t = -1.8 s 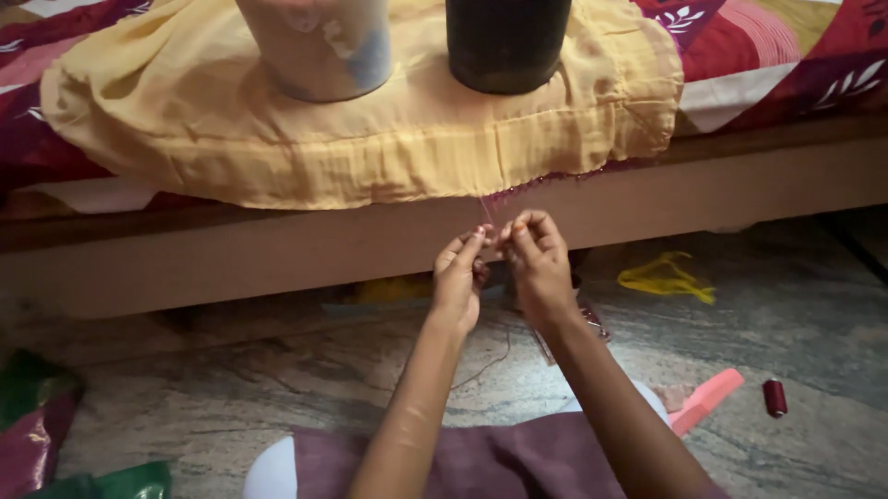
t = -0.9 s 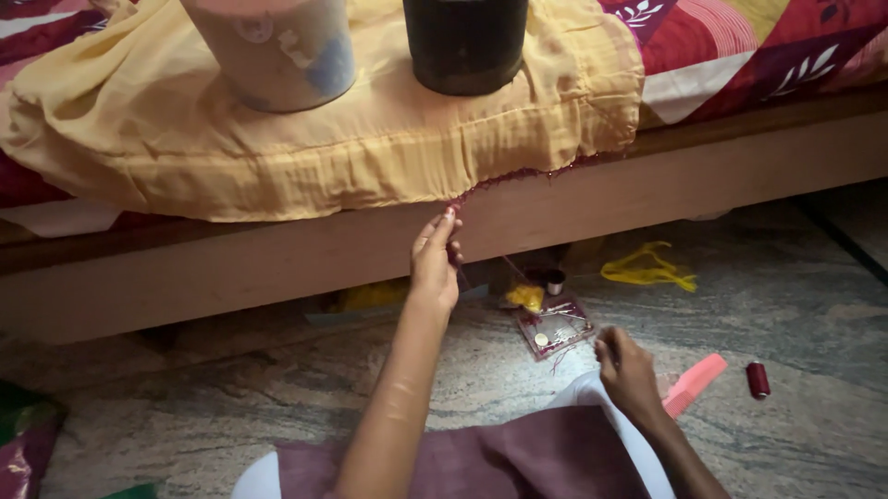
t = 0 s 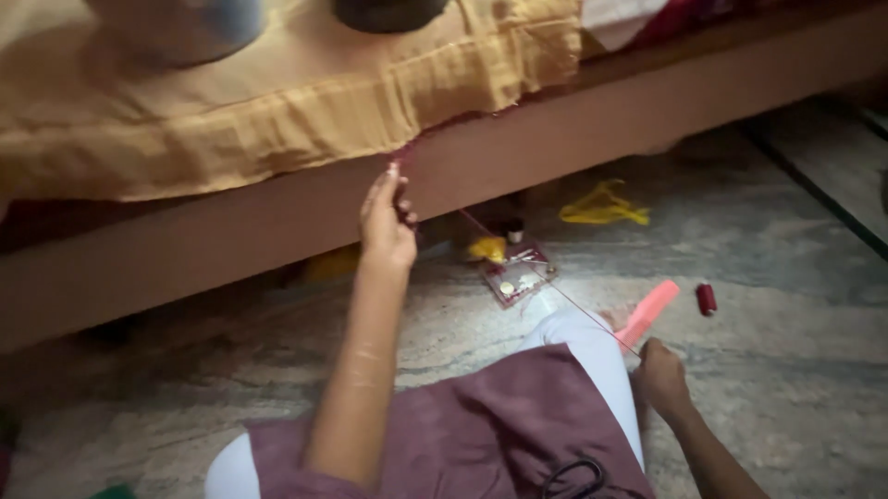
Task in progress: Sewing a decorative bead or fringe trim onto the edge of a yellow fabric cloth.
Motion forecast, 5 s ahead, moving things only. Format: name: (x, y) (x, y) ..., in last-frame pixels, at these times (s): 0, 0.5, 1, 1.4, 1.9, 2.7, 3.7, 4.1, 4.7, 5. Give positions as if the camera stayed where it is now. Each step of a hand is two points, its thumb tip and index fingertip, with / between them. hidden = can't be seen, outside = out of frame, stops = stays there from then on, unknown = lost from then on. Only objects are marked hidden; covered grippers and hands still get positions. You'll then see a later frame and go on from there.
maroon thread strand: (520, 261) (548, 272) (491, 226) (453, 213) (402, 206) (400, 208) (431, 232) (450, 231) (426, 228) (430, 239)
left hand: (392, 171)/(393, 171) (392, 162)/(393, 157) (388, 173)/(389, 172) (398, 193)/(397, 194) (404, 230)/(396, 228) (401, 234)/(397, 227) (402, 238)/(398, 238) (406, 233)/(402, 233) (395, 229)/(396, 229) (390, 172)/(392, 172)
right hand: (644, 360)/(647, 354) (695, 379)/(696, 376) (680, 362)/(687, 354) (531, 211)/(529, 204) (428, 196)/(425, 190) (417, 200)/(414, 197) (580, 289)/(562, 275) (672, 381)/(672, 379) (453, 264)/(445, 260) (460, 312)/(449, 316)

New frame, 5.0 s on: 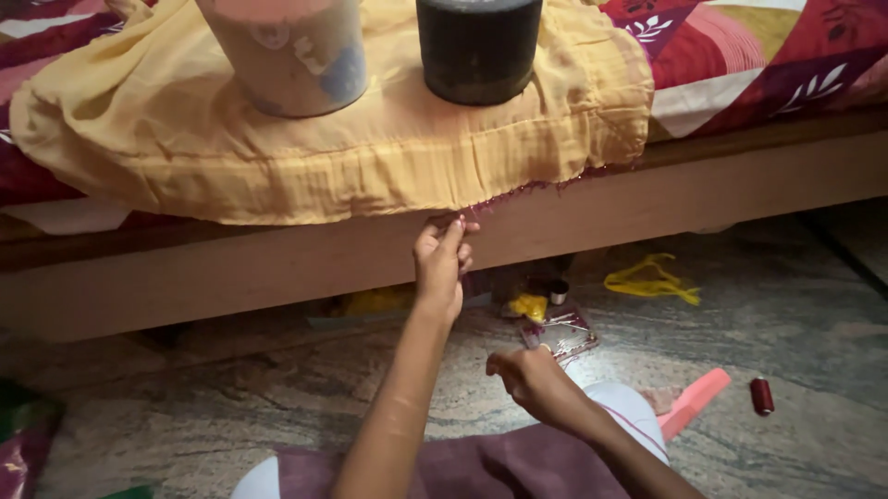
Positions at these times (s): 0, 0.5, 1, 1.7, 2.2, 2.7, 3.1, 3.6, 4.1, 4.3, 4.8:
maroon thread strand: (486, 291) (460, 237) (459, 221) (459, 208) (467, 209) (475, 213) (459, 213) (462, 222) (461, 226) (461, 222) (464, 209)
left hand: (458, 223)/(460, 224) (456, 240)/(459, 241) (453, 226)/(451, 230) (441, 182)/(462, 208) (456, 184)/(461, 204) (466, 209)/(465, 203) (457, 199)/(456, 200) (446, 231)/(443, 225) (438, 231)/(435, 234) (444, 229)/(433, 221) (444, 191)/(455, 217)
right hand: (505, 367)/(494, 368) (473, 223)/(468, 210) (476, 228)/(478, 220) (479, 224)/(469, 213) (470, 227)/(463, 216) (480, 200)/(479, 203) (469, 204)/(471, 199) (474, 225)/(474, 223) (479, 218)/(470, 224) (480, 214)/(470, 223) (478, 220)/(476, 216)

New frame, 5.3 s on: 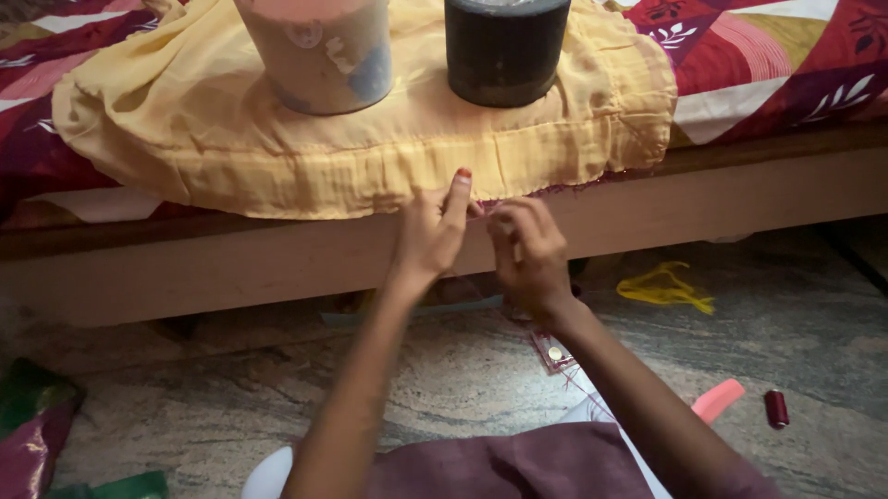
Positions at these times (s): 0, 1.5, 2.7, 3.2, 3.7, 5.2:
maroon thread strand: (483, 209) (473, 279) (478, 213) (486, 215) (492, 210) (481, 215)
left hand: (464, 175)/(476, 213) (488, 171)/(481, 217) (458, 191)/(477, 216) (481, 215)/(485, 209) (487, 211)/(486, 206) (475, 209)/(477, 209)
right hand: (488, 227)/(489, 217) (491, 233)/(483, 224) (482, 235)/(474, 220) (492, 213)/(493, 211) (502, 205)/(503, 200) (489, 221)/(487, 215)

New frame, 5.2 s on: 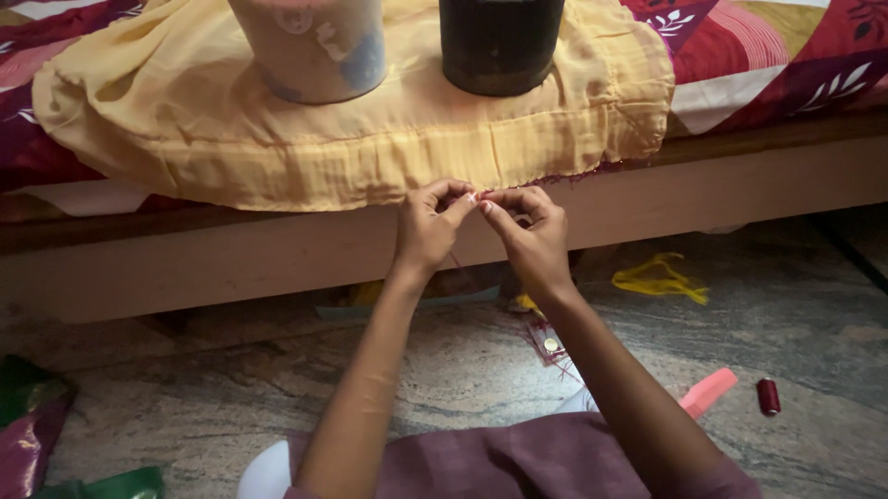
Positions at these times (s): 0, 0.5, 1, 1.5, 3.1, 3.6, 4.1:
maroon thread strand: (479, 200) (475, 210) (477, 213) (474, 213) (542, 368) (547, 373) (555, 371)
black-handled scissors: hidden hidden hidden hidden hidden (613, 306) (593, 269)
left hand: (472, 194)/(474, 193) (455, 215)/(454, 214) (463, 218)/(462, 222) (463, 217)/(460, 224) (469, 216)/(475, 215) stops

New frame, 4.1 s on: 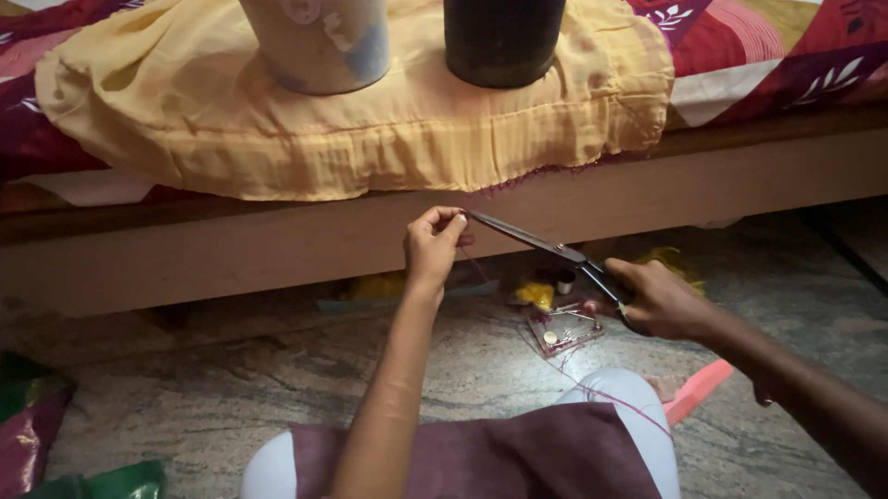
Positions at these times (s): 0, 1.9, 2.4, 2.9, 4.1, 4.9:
maroon thread strand: (544, 358) (568, 359) (568, 359) (568, 359) (485, 350) (451, 387)
left hand: (462, 214)/(465, 214) (484, 203)/(483, 208) (481, 203)/(480, 199) (485, 212)/(478, 209) (309, 327)/(305, 324) (342, 362)/(326, 359)

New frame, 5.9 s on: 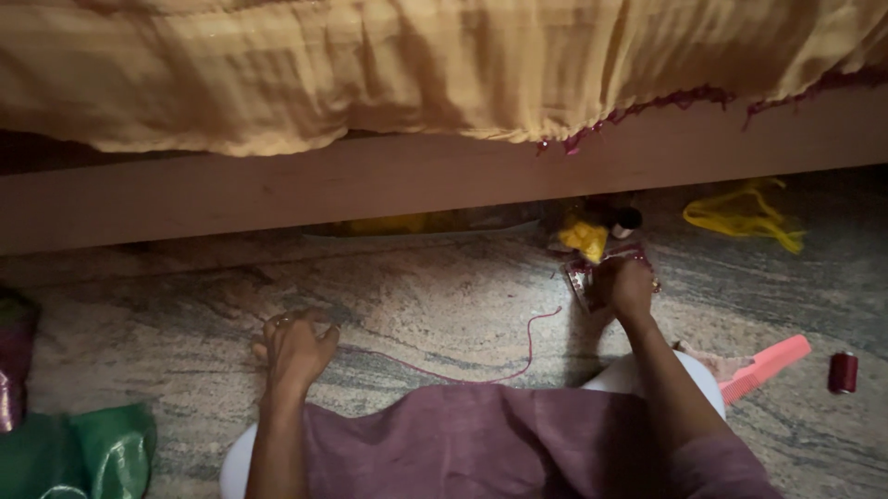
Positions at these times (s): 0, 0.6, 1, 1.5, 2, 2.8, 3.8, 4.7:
maroon thread strand: (450, 378) (450, 378) (450, 378) (409, 360) (424, 362) (508, 361) (490, 366) (488, 368)
left hand: (337, 331)/(323, 316) (339, 323)/(322, 316) (473, 324)/(490, 332) (495, 348)/(500, 348) (514, 353)/(508, 349) (442, 315)/(480, 309) (413, 294)/(474, 267) (415, 296)/(478, 280)
right hand: (598, 271)/(603, 270) (592, 266)/(601, 260) (539, 304)/(535, 303) (533, 332)/(533, 329) (553, 299)/(544, 288) (581, 304)/(575, 292) (511, 352)/(509, 341) (507, 358)/(504, 345)

